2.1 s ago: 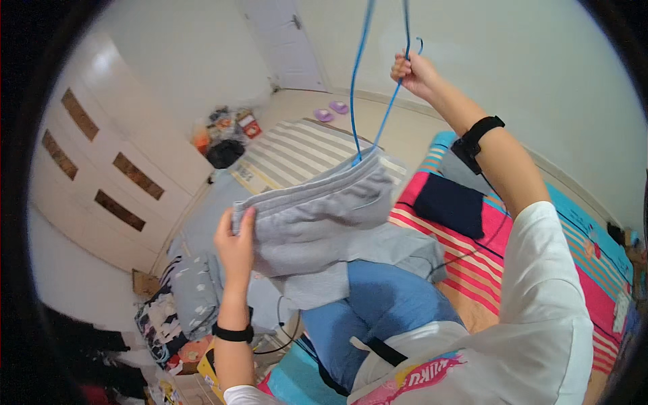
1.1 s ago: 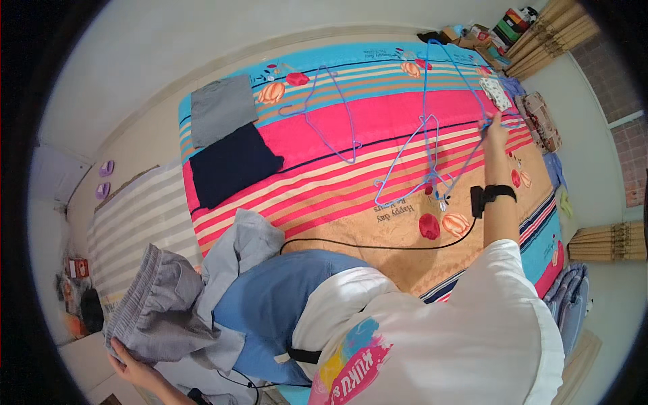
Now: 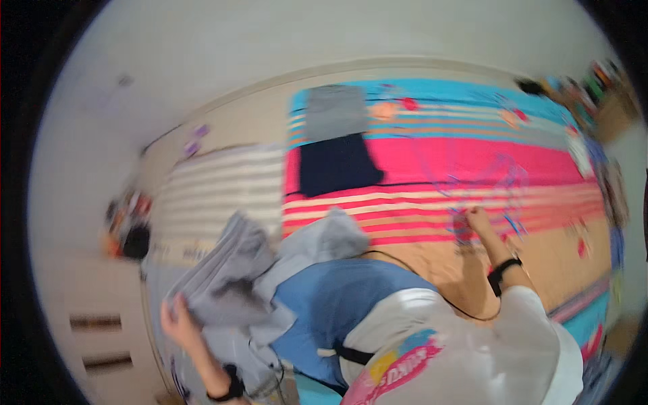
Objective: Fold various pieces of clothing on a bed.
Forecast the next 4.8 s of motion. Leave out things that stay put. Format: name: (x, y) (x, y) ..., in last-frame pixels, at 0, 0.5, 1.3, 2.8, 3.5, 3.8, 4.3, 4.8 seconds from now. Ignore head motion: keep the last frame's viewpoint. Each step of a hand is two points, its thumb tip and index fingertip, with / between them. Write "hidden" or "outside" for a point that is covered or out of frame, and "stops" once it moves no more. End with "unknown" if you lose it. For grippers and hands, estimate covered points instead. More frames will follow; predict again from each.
light gray sweatpants: (243, 278) (235, 309) (134, 269) (128, 289) (132, 308) (138, 325) (199, 321) (238, 324)
left hand: (181, 293)/(178, 291) (172, 343)/(169, 335) (62, 318)/(63, 307) unknown
right hand: (464, 213)/(466, 213) (248, 237)/(221, 227) (88, 128)/(79, 136) (58, 252)/(55, 237) (74, 287)/(64, 251) (64, 294)/(58, 265) (187, 291)/(191, 278) (227, 310)/(232, 311)

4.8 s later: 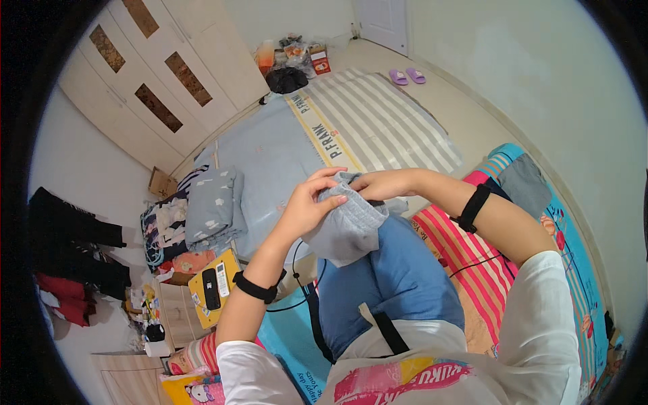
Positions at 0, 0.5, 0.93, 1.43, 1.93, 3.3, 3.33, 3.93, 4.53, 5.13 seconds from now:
light gray sweatpants: (347, 223) (345, 232) (347, 209) (369, 189) (377, 188) (367, 182) (367, 182) (373, 195) (353, 210) (332, 172)
left hand: (346, 202)/(346, 193) (337, 218)/(334, 208) (333, 232)/(324, 225) (356, 250)/(374, 217) (361, 246)/(374, 222) (380, 218)/(375, 203) (378, 217)/(372, 206) (376, 210)/(368, 203) (355, 195)/(347, 185) (319, 115)/(306, 109)
right hand: (355, 204)/(349, 208) (345, 216)/(339, 216) (362, 160)/(366, 156) (395, 134)/(400, 138) (409, 133)/(404, 133) (382, 155)/(366, 117) (382, 156)/(364, 117) (371, 172)/(393, 139) (383, 160)/(362, 158) (350, 98)/(327, 99)

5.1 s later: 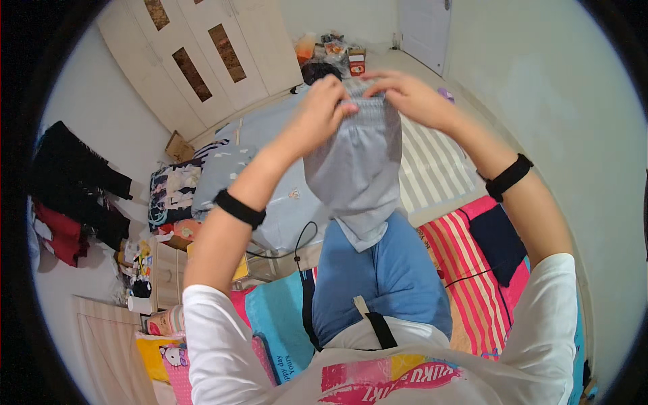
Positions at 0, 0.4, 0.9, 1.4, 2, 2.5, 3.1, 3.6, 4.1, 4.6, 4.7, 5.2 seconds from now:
light gray sweatpants: (356, 162) (357, 93) (366, 79) outside (343, 27) (356, 29) (373, 24) (358, 20) (325, 33) (331, 161) (339, 164) (339, 120)
left hand: (355, 109)/(345, 102) outside outside unknown
right hand: (387, 100)/(365, 97) outside outside unknown

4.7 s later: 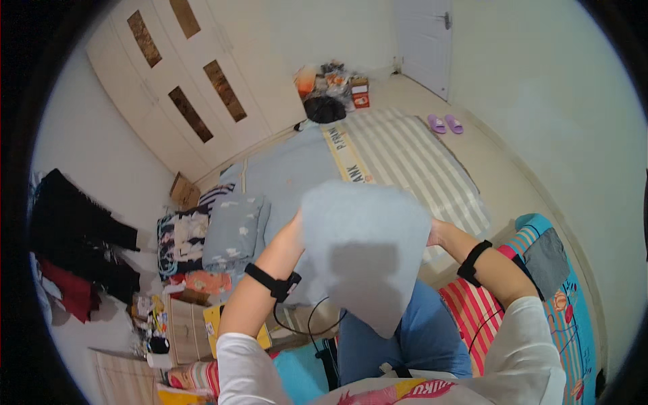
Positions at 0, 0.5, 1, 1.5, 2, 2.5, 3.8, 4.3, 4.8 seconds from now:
light gray sweatpants: (364, 248) (363, 202) (391, 169) (372, 181) (374, 341) (367, 388) (383, 389) (375, 385) (377, 398)
left hand: (343, 204)/(358, 199) (295, 162)/(314, 158) (324, 118)/(325, 121) (308, 139)/(311, 139) (330, 386)/(335, 374) outside (335, 315)/(327, 311) (344, 352)/(329, 340) outside
right hand: (405, 195)/(384, 224) (401, 141)/(394, 152) (434, 94)/(434, 94) (413, 120)/(410, 121) (430, 373)/(422, 373) outside outside outside outside

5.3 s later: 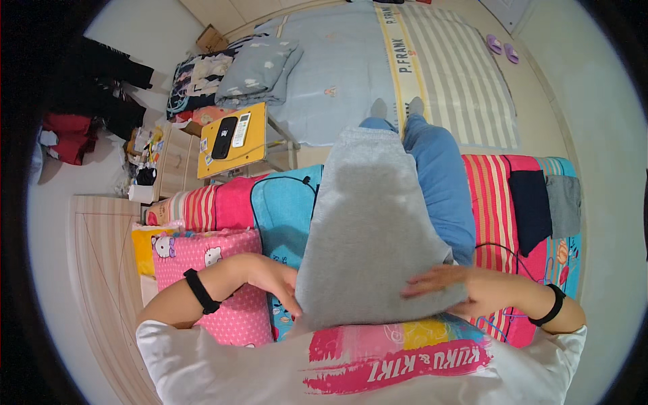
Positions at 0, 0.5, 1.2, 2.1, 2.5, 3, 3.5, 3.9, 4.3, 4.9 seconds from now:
light gray sweatpants: (373, 235) (379, 196) outside (379, 169) (382, 171) (374, 177) (374, 167) (447, 134) (536, 207) (553, 227)
purple clothes hanger: (547, 296) (547, 296) (547, 296) (547, 296) (547, 296) (547, 296) (547, 296) (547, 296) (547, 296) (498, 365)
left hand: (295, 318)/(319, 312) (319, 249)/(331, 221) outside (324, 139)/(328, 139) (348, 145)/(343, 129) (354, 153)/(354, 157) (343, 153)/(346, 154) (430, 98)/(433, 113) (540, 181)/(531, 184) (556, 205)/(548, 207)
right hand: (445, 312)/(418, 302) (448, 229)/(428, 205) outside (435, 173)/(444, 133) (429, 176)/(447, 135) (387, 179)/(393, 151) (403, 194)/(410, 164) (500, 207)/(488, 197) (532, 279)/(538, 284) (489, 352)/(489, 361)

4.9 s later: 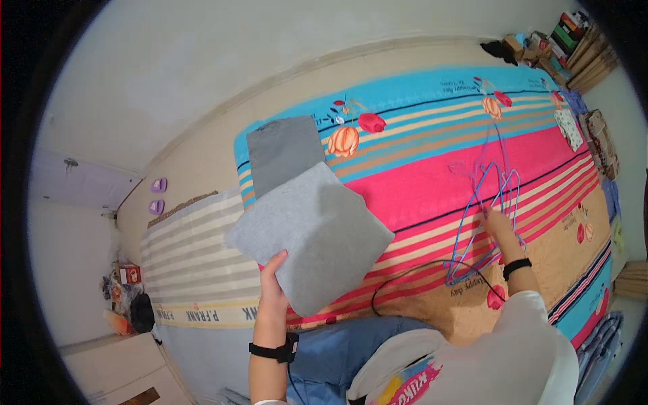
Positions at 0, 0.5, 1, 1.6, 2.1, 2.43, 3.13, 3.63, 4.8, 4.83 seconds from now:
light gray sweatpants: (312, 235) (357, 187) (364, 134) (364, 134) (364, 134) (364, 134) hidden hidden hidden hidden
left hand: (284, 256)/(291, 245) (334, 196)/(334, 184) (347, 187)/(332, 177) (164, 318)/(169, 311) outside (263, 374)/(262, 372) outside outside unknown
right hand: (476, 214)/(486, 204) (407, 194)/(405, 170) (398, 155)/(409, 128) (343, 147)/(347, 122) (268, 240)/(271, 241) (253, 296)/(260, 299) (150, 372)/(155, 374) outside unknown

